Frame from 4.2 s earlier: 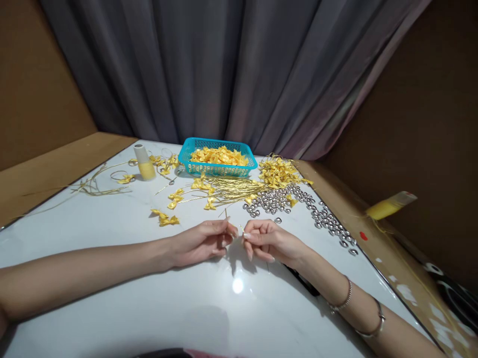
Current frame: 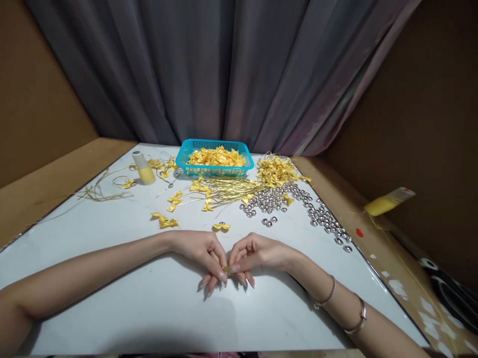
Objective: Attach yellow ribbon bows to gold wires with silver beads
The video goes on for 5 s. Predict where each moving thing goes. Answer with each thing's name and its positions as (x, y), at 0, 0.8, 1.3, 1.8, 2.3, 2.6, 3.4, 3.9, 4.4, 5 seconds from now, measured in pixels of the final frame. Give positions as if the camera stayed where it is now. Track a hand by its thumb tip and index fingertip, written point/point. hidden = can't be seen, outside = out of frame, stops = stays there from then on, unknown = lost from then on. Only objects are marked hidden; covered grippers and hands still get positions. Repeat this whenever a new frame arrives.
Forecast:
left hand: (226, 279)/(226, 286) (227, 283)/(222, 289) (226, 288)/(219, 293) (225, 286)/(225, 291) (226, 277)/(224, 279) (225, 280)/(224, 279) (227, 280)/(219, 278) (228, 281)/(218, 278) (229, 276)/(222, 278) (230, 276)/(219, 276)
right hand: (233, 272)/(231, 272) (232, 275)/(230, 276) (228, 283)/(225, 282) (227, 277)/(229, 278) (229, 271)/(232, 273) (230, 272)/(232, 274) (227, 277)/(229, 281) (229, 277)/(227, 282) (233, 275)/(229, 281) (231, 272)/(227, 280)

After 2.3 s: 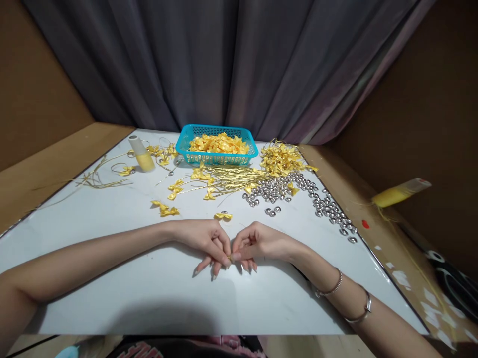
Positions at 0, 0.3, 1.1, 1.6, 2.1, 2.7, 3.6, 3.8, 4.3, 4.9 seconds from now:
thin gold wire: (231, 259) (231, 258) (228, 262) (229, 260) (230, 257) (230, 256) (231, 247) stops
left hand: (228, 266)/(227, 268) (228, 269)/(226, 268) (229, 269)/(221, 267) (230, 270)/(221, 266) (232, 265)/(225, 267) (233, 265)/(221, 264) (234, 256)/(230, 258) (234, 256)/(229, 259) stops
right hand: (232, 260)/(235, 262) (233, 261)/(235, 263) (229, 266)/(231, 269) (232, 265)/(229, 270) (236, 264)/(231, 269) (234, 261)/(230, 268) (239, 247)/(233, 254) (241, 249)/(233, 257) (238, 251)/(232, 256) (232, 249)/(234, 260)

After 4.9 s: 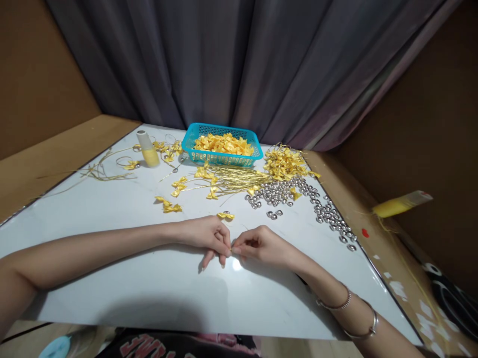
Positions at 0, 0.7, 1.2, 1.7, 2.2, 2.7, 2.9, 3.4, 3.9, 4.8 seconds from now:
thin gold wire: (231, 249) (235, 246) (233, 247) (228, 235) (227, 231) (227, 228) (228, 224) (228, 222) (234, 218) (235, 219)
yellow ribbon bow: (226, 215) (226, 215) (226, 215) (226, 215) (226, 215) (226, 215) (226, 215) (226, 206) (230, 212) (233, 221)
left hand: (235, 258)/(227, 257) (233, 253)/(230, 258) (235, 253)/(229, 257) (232, 242)/(225, 246) (230, 236)/(224, 241) (225, 231)/(221, 238) (228, 224)/(225, 230) (223, 211)/(219, 212) (227, 208)/(225, 216) (231, 217)/(231, 225)
right hand: (234, 249)/(235, 260) (236, 253)/(233, 251) (235, 251)/(234, 255) (233, 233)/(232, 239) (234, 230)/(231, 237) (232, 228)/(225, 234) (234, 224)/(226, 231) (237, 222)/(231, 230) (242, 219)/(237, 225) (243, 220)/(235, 226)

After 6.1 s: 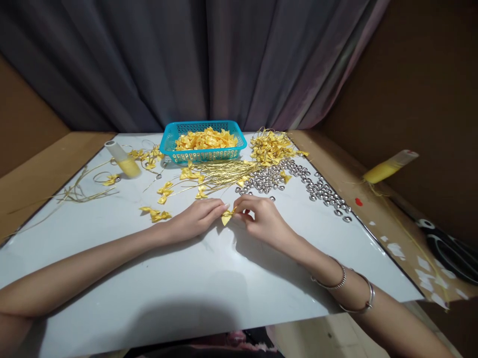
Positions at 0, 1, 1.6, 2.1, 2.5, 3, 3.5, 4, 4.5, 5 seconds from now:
yellow ribbon bow: (228, 215) (228, 216) (228, 214) (230, 213) (229, 214) (229, 218) (229, 218) (229, 218) (230, 211) (227, 201)
left hand: (228, 206)/(219, 220) (227, 209)/(230, 218) (229, 215)/(231, 217) (226, 215)/(229, 219) (227, 216)/(228, 220) (227, 215)/(228, 222) (229, 218)/(229, 221) (229, 217)/(231, 220) (227, 210)/(226, 219) (221, 201)/(220, 208)
right hand: (241, 214)/(234, 221) (243, 214)/(233, 222) (241, 214)/(232, 222) (241, 216)/(231, 221) (240, 216)/(234, 221) (241, 216)/(234, 222) (243, 217)/(235, 223) (242, 216)/(235, 223) (248, 207)/(239, 205) (220, 227)/(226, 210)

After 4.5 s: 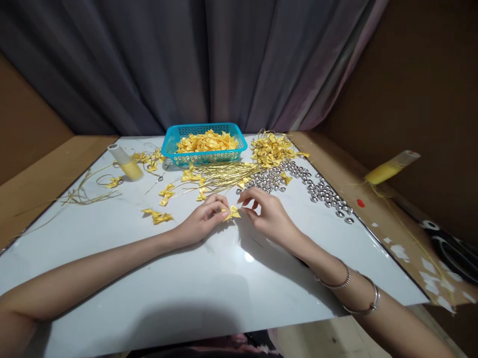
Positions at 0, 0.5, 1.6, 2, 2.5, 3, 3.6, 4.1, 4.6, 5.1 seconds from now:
yellow ribbon bow: (232, 213) (229, 203) (227, 207) (228, 209) (228, 212) (230, 218) (230, 218) (231, 222) (231, 217) (232, 218)
left hand: (229, 212)/(228, 221) (223, 203)/(222, 209) (226, 206)/(224, 216) (226, 208)/(224, 218) (228, 210)/(225, 220) (229, 216)/(228, 225) stops
right hand: (250, 209)/(241, 207) (222, 229)/(227, 212) (247, 209)/(245, 210) (233, 214)/(232, 214) (239, 220)/(242, 222) (238, 208)/(240, 196) (246, 216)/(240, 226) (235, 213)/(239, 219) (232, 220)/(240, 220) (237, 216)/(240, 220)

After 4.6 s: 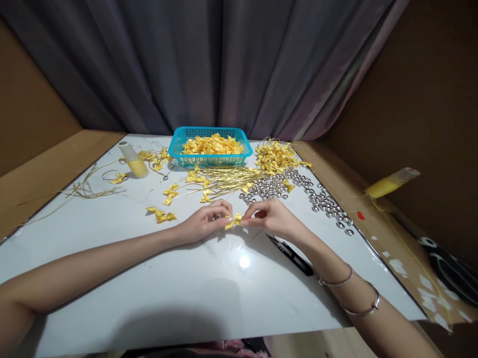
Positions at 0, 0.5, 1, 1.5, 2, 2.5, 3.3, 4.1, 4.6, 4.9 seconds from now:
thin gold wire: (238, 220) (238, 218) (236, 218) (234, 218) (234, 214) (231, 213) (235, 213) (234, 225) (232, 225) (230, 224)
yellow ribbon bow: (235, 221) (235, 221) (234, 215) (231, 212) (232, 211) (232, 212) (233, 214) (233, 219) (231, 217) (231, 213)
left hand: (233, 219)/(231, 228) (232, 220)/(232, 228) (231, 214)/(231, 222) (230, 210)/(229, 218) (230, 210)/(228, 219) (230, 210)/(229, 219) (231, 213)/(229, 221) (230, 216)/(229, 223) (229, 213)/(229, 221) (229, 211)/(228, 219)
right hand: (236, 224)/(243, 225) (241, 220)/(244, 224) (243, 220)/(242, 213) (240, 215)/(246, 206) (244, 216)/(241, 215) (250, 218)/(243, 201) (241, 213)/(241, 217) (236, 224)/(239, 235) (237, 226)/(242, 237) (238, 227)/(245, 241)

